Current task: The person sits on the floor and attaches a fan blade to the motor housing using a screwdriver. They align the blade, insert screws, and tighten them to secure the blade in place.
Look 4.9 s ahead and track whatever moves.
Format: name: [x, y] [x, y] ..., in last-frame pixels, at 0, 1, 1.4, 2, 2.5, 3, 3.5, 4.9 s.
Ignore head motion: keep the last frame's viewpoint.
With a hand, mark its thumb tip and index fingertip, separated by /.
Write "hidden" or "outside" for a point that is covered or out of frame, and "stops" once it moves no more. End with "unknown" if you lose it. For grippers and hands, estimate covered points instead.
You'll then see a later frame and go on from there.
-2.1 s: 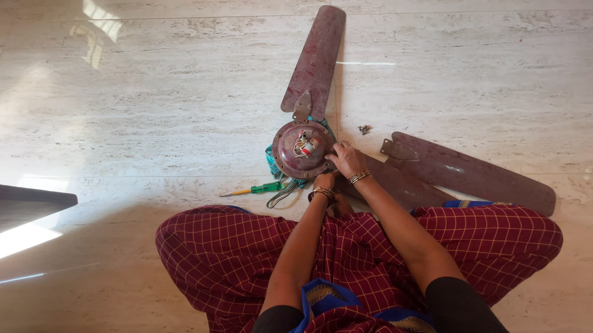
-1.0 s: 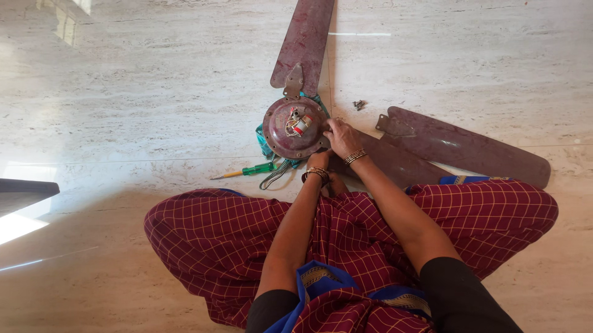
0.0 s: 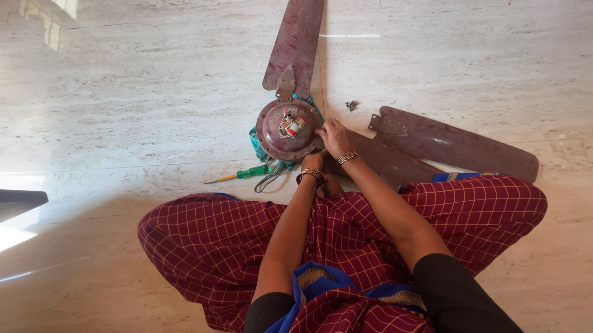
left hand: [325, 151]/[327, 151] [325, 145]/[323, 150] [322, 152]/[328, 145] [323, 145]/[322, 149] [321, 150]/[319, 153] [320, 159]/[325, 145] [320, 151]/[324, 147] [323, 163]/[325, 148]

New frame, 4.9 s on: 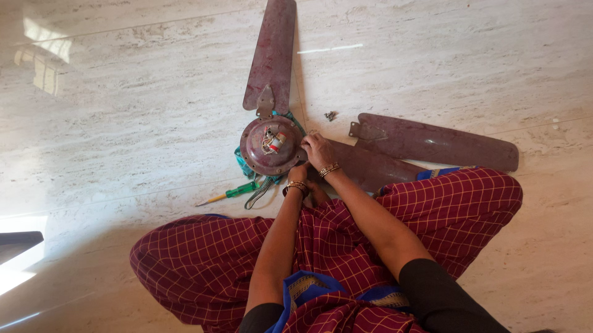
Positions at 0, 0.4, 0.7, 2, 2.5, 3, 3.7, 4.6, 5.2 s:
small metal screw: hidden hidden hidden [314, 134] [299, 151] [298, 154] stops
left hand: [313, 177]/[313, 163] [312, 168]/[312, 164] [317, 164]/[309, 165] [310, 161]/[309, 171] [308, 161]/[309, 167] [308, 162]/[308, 168] [305, 163]/[305, 169] [304, 161]/[303, 175] [304, 159]/[301, 173]
right hand: [303, 146]/[306, 144] [299, 145]/[303, 144] [301, 140]/[307, 140] [317, 136]/[315, 134] [302, 152]/[301, 149] [301, 155]/[300, 153] stops

